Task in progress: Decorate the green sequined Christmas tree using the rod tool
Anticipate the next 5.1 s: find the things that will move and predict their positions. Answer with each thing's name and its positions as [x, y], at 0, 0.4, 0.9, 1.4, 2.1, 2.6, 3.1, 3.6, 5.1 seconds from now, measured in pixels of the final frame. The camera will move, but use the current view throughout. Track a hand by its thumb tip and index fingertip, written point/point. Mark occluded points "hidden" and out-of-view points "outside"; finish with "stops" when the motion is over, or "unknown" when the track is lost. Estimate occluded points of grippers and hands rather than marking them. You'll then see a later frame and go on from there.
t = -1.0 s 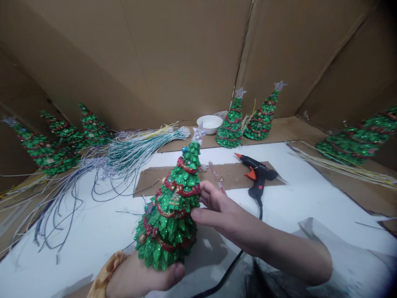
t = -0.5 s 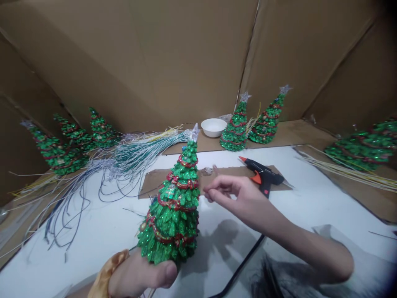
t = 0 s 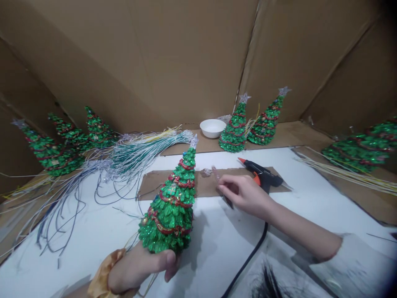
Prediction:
flat red rod tool in clear wrap: [220, 184] [220, 184] [220, 184] [220, 184] [220, 184] [220, 184] [220, 184] [221, 185] [235, 170]
left hand: [176, 250]/[161, 283] [178, 255]/[171, 284] [181, 257]/[175, 285] [182, 259]/[178, 282] [180, 263]/[176, 282] [182, 261]/[177, 279] [180, 262]/[175, 281] [182, 259]/[177, 286] [183, 260]/[173, 284]
right hand: [222, 189]/[222, 194] [225, 190]/[227, 193] [227, 179]/[222, 185] [226, 184]/[228, 186] [231, 184]/[229, 188] [222, 183]/[229, 194] [219, 185]/[221, 184] [229, 185]/[215, 166] [235, 182]/[232, 158]

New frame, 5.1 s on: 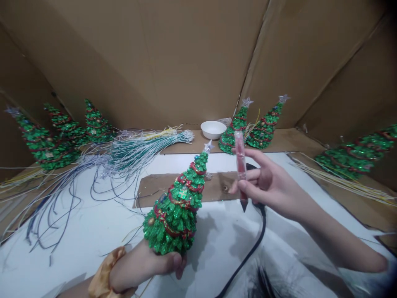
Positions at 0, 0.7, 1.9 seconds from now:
flat red rod tool in clear wrap: [241, 170] [242, 203] [236, 208]
right hand: [239, 182]/[235, 159] [212, 201]/[213, 196] [204, 206]/[203, 202]

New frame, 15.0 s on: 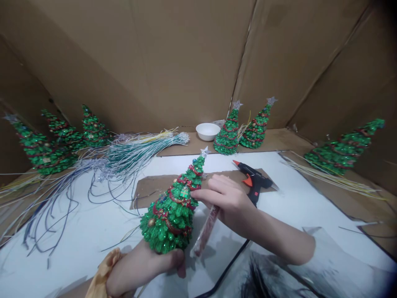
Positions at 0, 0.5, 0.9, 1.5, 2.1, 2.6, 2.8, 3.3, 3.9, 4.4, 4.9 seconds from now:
flat red rod tool in clear wrap: [208, 225] [203, 234] [245, 180] [249, 174] [238, 188] [237, 195] [237, 195] [230, 188] [238, 193] [235, 193] [237, 189]
left hand: [185, 251]/[183, 277] [183, 260]/[183, 285] [178, 253]/[177, 287] [178, 249]/[175, 285] [174, 244]/[170, 282] [176, 249]/[173, 286] [178, 253]/[176, 286] [178, 252]/[175, 286] [179, 251]/[175, 288] stops
right hand: [203, 196]/[194, 200] [202, 203]/[196, 205] [223, 172]/[227, 189] [251, 155]/[212, 184] [204, 186]/[205, 185] [199, 192]/[202, 191] [197, 192]/[201, 193] [198, 190]/[202, 195] [199, 189]/[203, 192] [199, 191]/[202, 193] [200, 188]/[204, 192]

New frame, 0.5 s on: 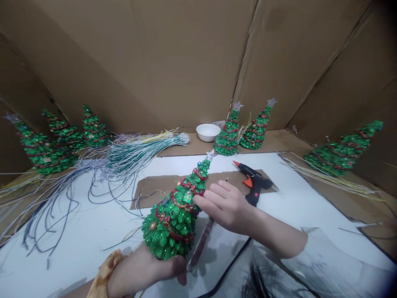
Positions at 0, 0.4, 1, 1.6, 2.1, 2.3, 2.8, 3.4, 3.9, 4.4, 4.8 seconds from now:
flat red rod tool in clear wrap: [205, 234] [246, 181] [250, 174] [239, 189] [238, 196] [238, 196] [231, 189] [239, 194] [236, 193] [238, 190] [243, 198]
left hand: [184, 260]/[184, 285] [179, 254]/[177, 287] [179, 249]/[176, 286] [175, 245]/[171, 283] [177, 249]/[174, 286] [179, 253]/[177, 287] [178, 252]/[176, 286] [179, 252]/[176, 288] [182, 254]/[178, 291] [180, 253]/[178, 289] [184, 255]/[179, 293]
right hand: [203, 203]/[197, 205] [225, 172]/[228, 190] [252, 155]/[213, 185] [205, 186]/[206, 186] [200, 192]/[203, 192] [198, 192]/[202, 193] [199, 191]/[203, 195] [201, 190]/[204, 193] [200, 191]/[203, 194] [201, 188]/[205, 192] [201, 193]/[205, 196]

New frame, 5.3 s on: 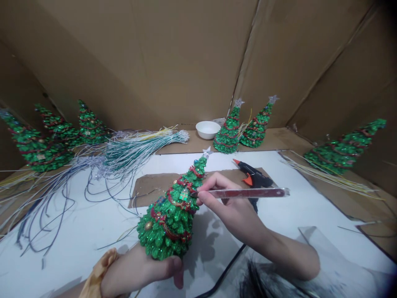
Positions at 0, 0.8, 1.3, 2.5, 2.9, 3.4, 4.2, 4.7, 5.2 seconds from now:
green sequined Christmas tree: [174, 212] [174, 211] [174, 212] [172, 210] [174, 214] [174, 215] [172, 204] [172, 199] hidden
flat red rod tool in clear wrap: [243, 194] [245, 195] [249, 202] [238, 195] [252, 202] [242, 193] [247, 180] [248, 179] [252, 198]
left hand: [181, 259]/[178, 292] [181, 258]/[175, 294] [181, 258]/[177, 295] [180, 259]/[178, 294] [184, 262]/[183, 294] [185, 265]/outside [172, 237]/[162, 275] [161, 206]/[157, 230] unknown
right hand: [199, 193]/[203, 198] [199, 196]/[205, 201] [201, 194]/[206, 199] [200, 199]/[208, 204] [201, 196]/[208, 203] [200, 194]/[207, 203] [214, 183]/[217, 191] [217, 178]/[219, 184] [211, 202]/[214, 194]

